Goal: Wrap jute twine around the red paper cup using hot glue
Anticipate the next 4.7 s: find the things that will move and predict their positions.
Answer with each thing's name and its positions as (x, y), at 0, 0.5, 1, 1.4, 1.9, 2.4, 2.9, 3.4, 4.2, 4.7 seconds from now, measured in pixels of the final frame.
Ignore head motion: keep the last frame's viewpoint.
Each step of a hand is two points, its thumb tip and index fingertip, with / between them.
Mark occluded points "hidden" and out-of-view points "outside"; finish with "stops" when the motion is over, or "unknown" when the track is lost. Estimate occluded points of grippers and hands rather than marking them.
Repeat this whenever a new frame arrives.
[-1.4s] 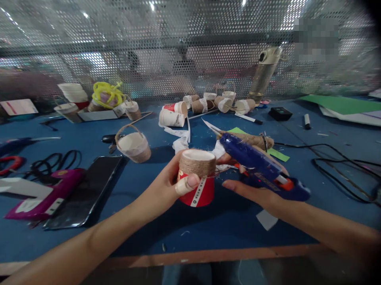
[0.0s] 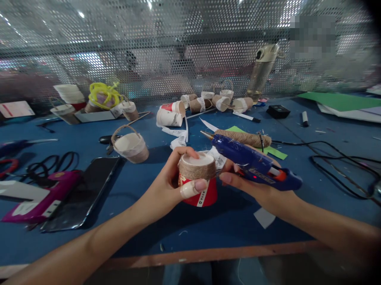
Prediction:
red paper cup wrapped with twine: (198, 180) (199, 180) (199, 183) (200, 178) (201, 179) (200, 179) (196, 174) (185, 164) stops
blue hot glue gun: (255, 162) (251, 161) (249, 162) (250, 158) (249, 158) (248, 159) (252, 158) (267, 169) (262, 187) (261, 185)
left hand: (208, 184)/(198, 162) (209, 184)/(199, 162) (210, 190)/(201, 162) (207, 180)/(202, 152) (205, 181)/(205, 153) (216, 193)/(204, 147) (194, 164)/(200, 151) (192, 168)/(186, 136) (193, 169)/(184, 137) (193, 167)/(183, 137)
right hand: (217, 178)/(230, 172) (217, 180)/(227, 168) (215, 180)/(232, 172) (218, 171)/(233, 171) (219, 172)/(230, 171) (217, 173)/(230, 165) (219, 170)/(230, 170) (232, 170)/(238, 170) (237, 189)/(254, 191) (237, 185)/(254, 190)

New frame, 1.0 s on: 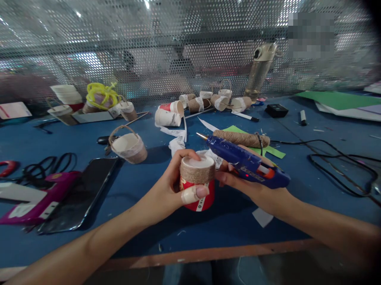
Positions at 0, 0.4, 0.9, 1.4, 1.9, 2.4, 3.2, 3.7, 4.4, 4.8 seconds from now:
red paper cup wrapped with twine: (197, 183) (198, 178) (199, 179) (198, 179) (194, 175) (183, 164) (182, 164) (182, 165) (190, 172) (194, 173)
blue hot glue gun: (246, 162) (248, 158) (247, 158) (245, 159) (250, 157) (265, 168) (260, 186) (259, 184) (264, 155) (249, 154)
left hand: (208, 190)/(199, 162) (205, 180)/(200, 152) (203, 181)/(203, 153) (214, 193)/(202, 147) (192, 164)/(198, 151) (190, 169)/(184, 136) (191, 169)/(182, 137) (190, 167)/(181, 137) (193, 174)/(195, 151) (196, 174)/(191, 144)
right hand: (213, 180)/(230, 172) (216, 171)/(231, 171) (217, 171)/(228, 171) (215, 172)/(228, 164) (217, 170)/(228, 170) (230, 170)/(236, 170) (235, 188)/(252, 191) (235, 184)/(253, 190) (228, 164)/(230, 159) (218, 171)/(222, 163)

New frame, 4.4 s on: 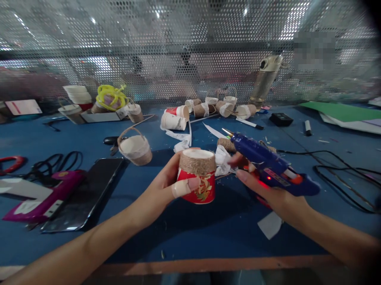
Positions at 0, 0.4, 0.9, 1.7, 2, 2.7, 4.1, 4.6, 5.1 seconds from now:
red paper cup wrapped with twine: (197, 177) (200, 178) (199, 179) (204, 184) (206, 184) (201, 182) (196, 184) (190, 172) (188, 172)
blue hot glue gun: (271, 164) (257, 162) (269, 160) (256, 159) (253, 160) (252, 166) (257, 165) (282, 188) (286, 202)
left hand: (201, 180)/(202, 156) (203, 179)/(198, 149) (206, 180)/(196, 160) (210, 186)/(201, 165) (210, 188)/(202, 166) (208, 185)/(203, 153) (191, 187)/(201, 153) (194, 175)/(196, 152) (189, 178)/(192, 142)
right hand: (235, 171)/(236, 166) (224, 178)/(228, 170) (231, 174)/(237, 180) (226, 171)/(233, 175) (225, 173)/(234, 173) (223, 178)/(232, 169) (233, 176)/(235, 171) (240, 183)/(242, 190) (249, 191)/(265, 206)

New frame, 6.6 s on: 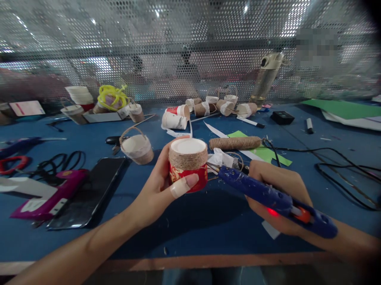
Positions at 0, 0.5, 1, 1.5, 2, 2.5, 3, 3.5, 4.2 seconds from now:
red paper cup wrapped with twine: (188, 165) (190, 166) (190, 169) (190, 168) (189, 168) (191, 170) (199, 176) (197, 177) (204, 184)
blue hot glue gun: (273, 198) (272, 198) (271, 202) (268, 197) (269, 197) (275, 182) (261, 174) (269, 170) (261, 160)
left hand: (197, 176)/(189, 140) (192, 175)/(189, 142) (185, 161)/(191, 142) (180, 155)/(193, 143) (176, 154)/(191, 143) (181, 157)/(192, 144) (200, 173)/(200, 151) (206, 172)/(198, 157) (207, 177)/(201, 165)
right hand: (246, 188)/(263, 198) (245, 192)/(263, 198) (244, 191)/(263, 200) (246, 191)/(266, 198) (245, 192)/(263, 197) (247, 177)/(260, 188) (224, 195)/(230, 177) (229, 182)/(241, 179) (228, 172)/(238, 180)

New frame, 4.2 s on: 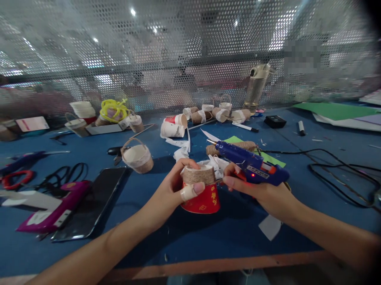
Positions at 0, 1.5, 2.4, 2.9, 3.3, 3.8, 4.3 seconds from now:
red paper cup wrapped with twine: (200, 189) (202, 192) (197, 190) (197, 231) (194, 190) (193, 181) (187, 176)
blue hot glue gun: (251, 164) (245, 171) (240, 165) (235, 150) (261, 155) (260, 186) (266, 197)
jute twine spool: (232, 148) (232, 148) (232, 148) (217, 144) (203, 137) stops
left hand: (203, 183)/(197, 172) (211, 200)/(205, 162) (195, 196)/(201, 158) outside/(221, 188) (187, 196)/(200, 158) (195, 179)/(197, 159) (191, 182)/(186, 153)
right hand: (222, 177)/(232, 184) (217, 186)/(231, 175) (223, 178)/(225, 171) (224, 158)/(225, 154) (232, 160)/(240, 162) (231, 190)/(246, 195) (240, 195)/(258, 199)

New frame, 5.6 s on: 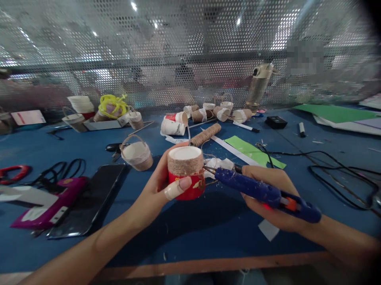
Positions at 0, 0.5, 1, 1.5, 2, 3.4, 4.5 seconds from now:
red paper cup wrapped with twine: (186, 173) (189, 172) (189, 174) (202, 187) (201, 185) (192, 179) (196, 183)
blue hot glue gun: (264, 193) (268, 193) (267, 177) (249, 162) (242, 164) (268, 155) (255, 160)
left hand: (188, 177)/(185, 145) (184, 169)/(188, 149) (187, 175)/(190, 149) (201, 188)/(202, 160) (201, 189)/(201, 159) (206, 181)/(190, 160) (203, 182)/(194, 162)
right hand: (242, 194)/(261, 199) (241, 194)/(259, 201) (238, 179)/(254, 190) (223, 184)/(221, 165) (221, 188)/(219, 169) (234, 168)/(240, 172) (226, 172)/(237, 181)

